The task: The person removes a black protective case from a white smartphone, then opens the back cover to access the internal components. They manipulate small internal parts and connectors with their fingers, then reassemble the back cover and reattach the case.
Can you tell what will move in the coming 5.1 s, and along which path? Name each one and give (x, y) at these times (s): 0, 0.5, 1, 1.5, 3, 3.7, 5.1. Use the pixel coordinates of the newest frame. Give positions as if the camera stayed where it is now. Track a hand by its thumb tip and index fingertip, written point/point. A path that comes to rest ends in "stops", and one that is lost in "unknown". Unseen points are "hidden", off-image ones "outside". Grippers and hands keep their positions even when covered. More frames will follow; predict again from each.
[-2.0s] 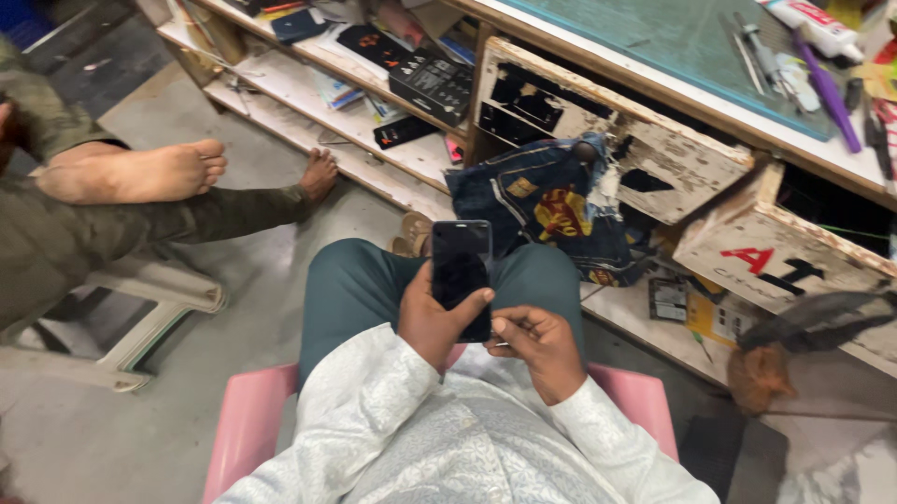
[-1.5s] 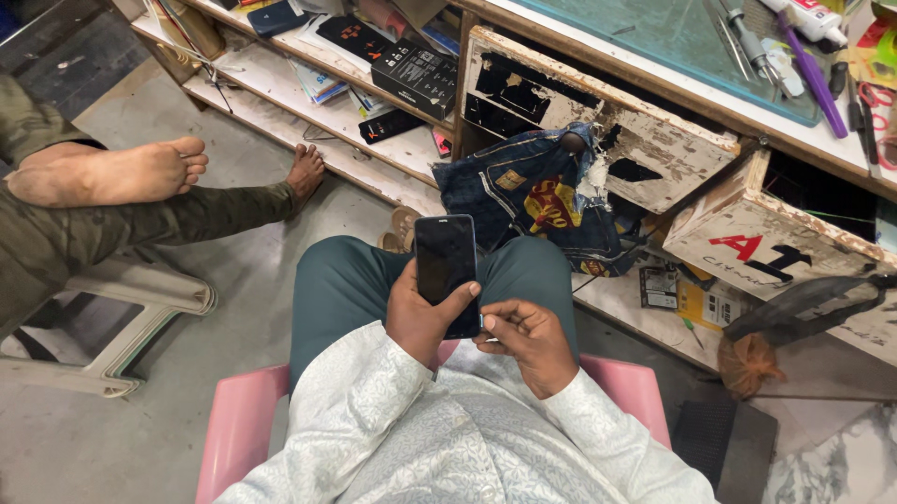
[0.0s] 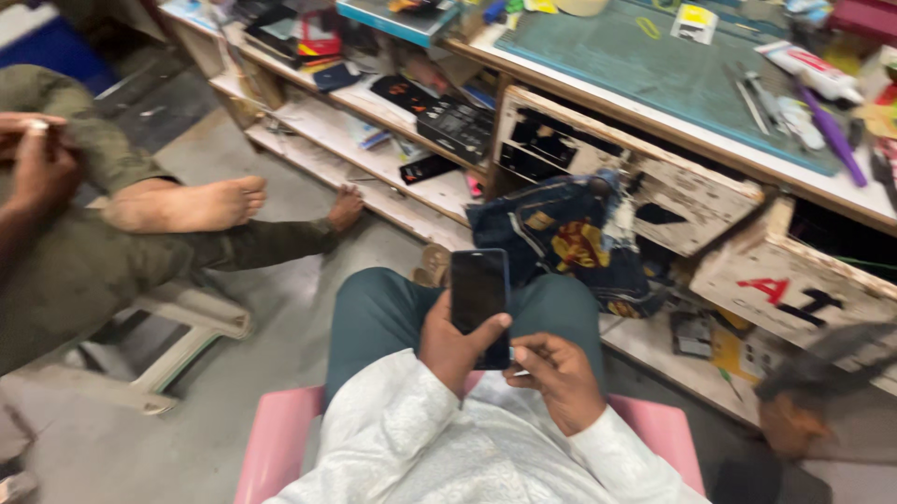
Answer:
black smartphone with blue edge: (479, 308) (475, 310) (473, 310) (480, 315) (477, 315) (476, 316) (495, 354)
left hand: (507, 321)/(488, 298) (503, 323)/(485, 302) (500, 323)/(481, 301) (509, 332)/(486, 302) (505, 327)/(486, 303) (505, 327)/(487, 306) (497, 386)/(499, 341)
right hand: (520, 351)/(514, 347) (516, 354)/(507, 353) (515, 356)/(506, 352) (514, 360)/(512, 364) (511, 362)/(505, 364) (513, 362)/(506, 364) (533, 343)/(536, 313)

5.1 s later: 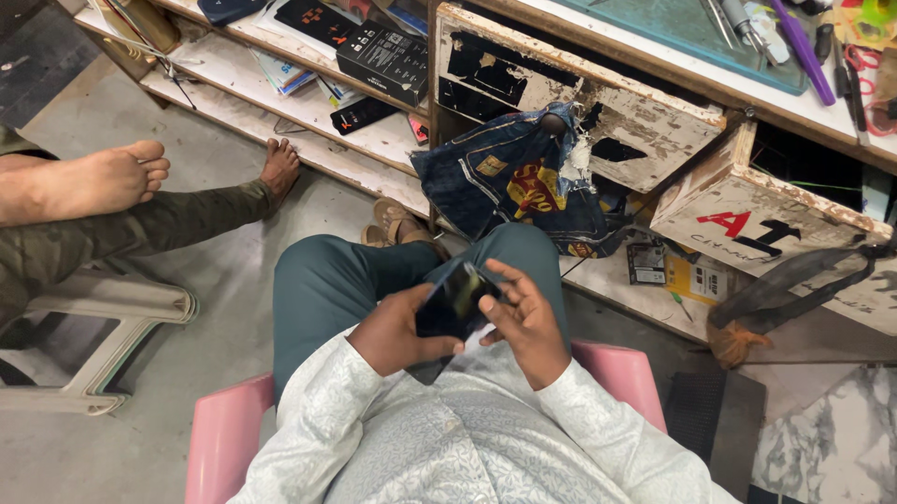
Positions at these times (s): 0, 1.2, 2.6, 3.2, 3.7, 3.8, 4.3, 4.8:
black smartphone with blue edge: (450, 319) (466, 333) stops
left hand: (455, 352)/(453, 305) (452, 288)/(458, 274) (433, 306)/(442, 302) stops
right hand: (488, 303)/(490, 270) (501, 316)/(440, 322) stops

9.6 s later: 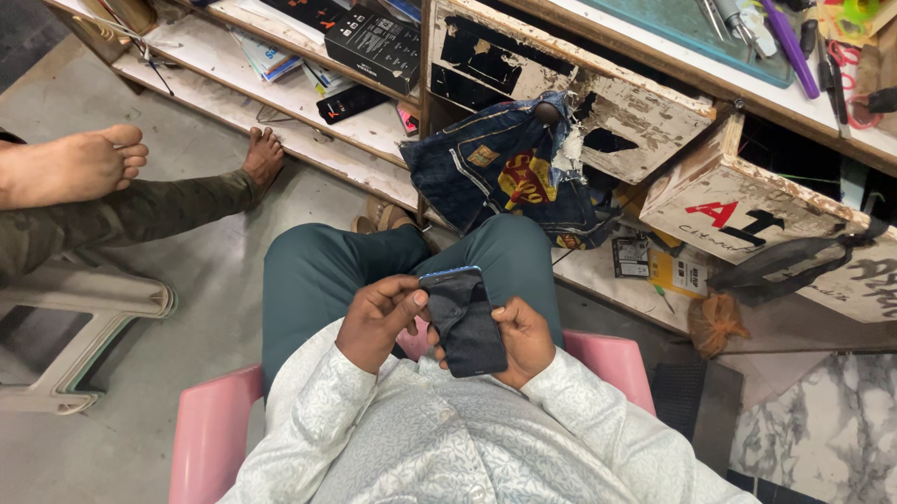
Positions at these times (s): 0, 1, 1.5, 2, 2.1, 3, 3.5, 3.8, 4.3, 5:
black smartphone with blue edge: (464, 321) (461, 321) (462, 321) (463, 325) (461, 325) (469, 323) (471, 318) (471, 310) (573, 110) outside
left hand: (423, 295)/(430, 290) (424, 289)/(431, 284) (422, 291)/(429, 288) (424, 297)/(431, 295) (423, 296)/(430, 294) (430, 296)/(431, 286) (425, 291)/(432, 286) (429, 290)/(429, 285) (431, 267)/(439, 259) (17, 233)/(84, 181)
right hand: (498, 308)/(435, 313) (494, 305)/(433, 313) (497, 306)/(432, 315) (497, 312)/(433, 314) (497, 312)/(431, 316) (505, 309)/(444, 319) (478, 315)/(440, 312) (455, 327)/(454, 282) (550, 165)/(602, 97) outside

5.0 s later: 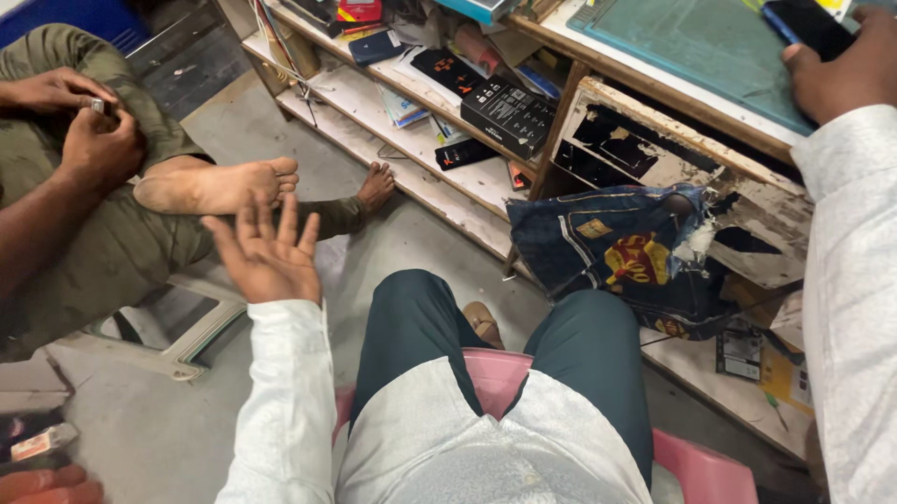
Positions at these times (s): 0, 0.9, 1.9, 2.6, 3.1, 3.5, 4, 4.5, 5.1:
black smartphone with blue edge: (810, 28) (838, 49) (885, 84) stops
small white-backed phone: (94, 108) (204, 216) (515, 331) (487, 334) (484, 341) (484, 354) (501, 374) (511, 376) (484, 345)
clear phone case: hidden (204, 216) (512, 329) (485, 332) (483, 338) (481, 352) (498, 369) (506, 371) (494, 355)
left hand: (204, 229)/(249, 191) (200, 227)/(249, 218) (482, 333)/(464, 329) (501, 335)/(474, 300) (507, 348)/(483, 330) (502, 361)/(483, 343) (507, 399)/(490, 360) (512, 393)/(497, 349) (496, 351)/(475, 295)
right hand: (797, 52)/(856, 19) (843, 69)/(831, 64) (522, 339)/(513, 301) (504, 327)/(497, 305) (504, 336)/(492, 322) (503, 350)/(489, 332) (505, 368)/(497, 347) (510, 363)/(506, 352) (510, 340)/(485, 315)

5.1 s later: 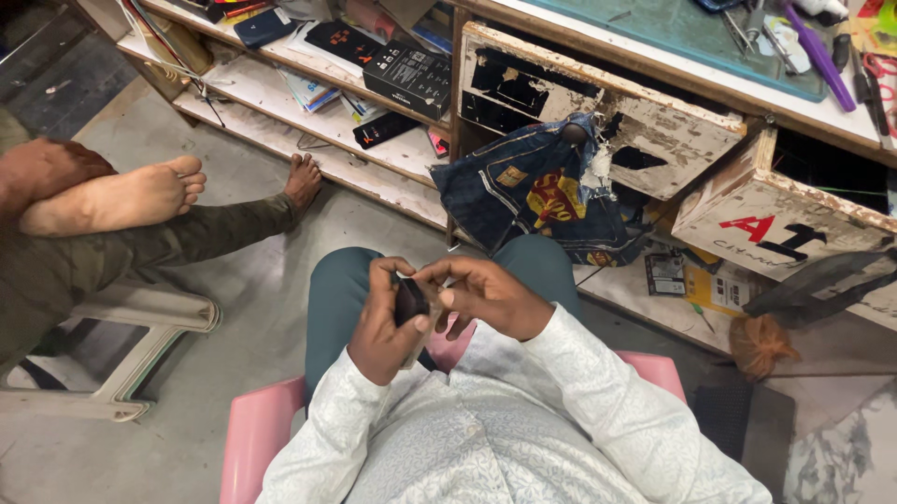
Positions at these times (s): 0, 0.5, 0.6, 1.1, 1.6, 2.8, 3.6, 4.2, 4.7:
small white-backed phone: (411, 308) (389, 303) (385, 301) (397, 284) (450, 266) (475, 296) (481, 312) (479, 313) (475, 303)
clear phone case: (426, 316) (427, 314) (429, 308) (538, 156) outside (607, 2) stops
left hand: (431, 314)/(407, 264) (358, 282)/(393, 272) (349, 278)/(393, 269) (361, 257)/(414, 241) (424, 244)/(441, 224) (476, 297)/(476, 251) (484, 314)/(489, 272) (483, 315)/(484, 267) (480, 311)/(479, 258)
right hand: (446, 302)/(421, 282) (437, 314)/(426, 273) (444, 311)/(432, 268) (561, 184)/(585, 149) outside (483, 315)/(480, 277) (489, 327)/(466, 275) (481, 330)/(475, 278) (482, 335)/(477, 275)

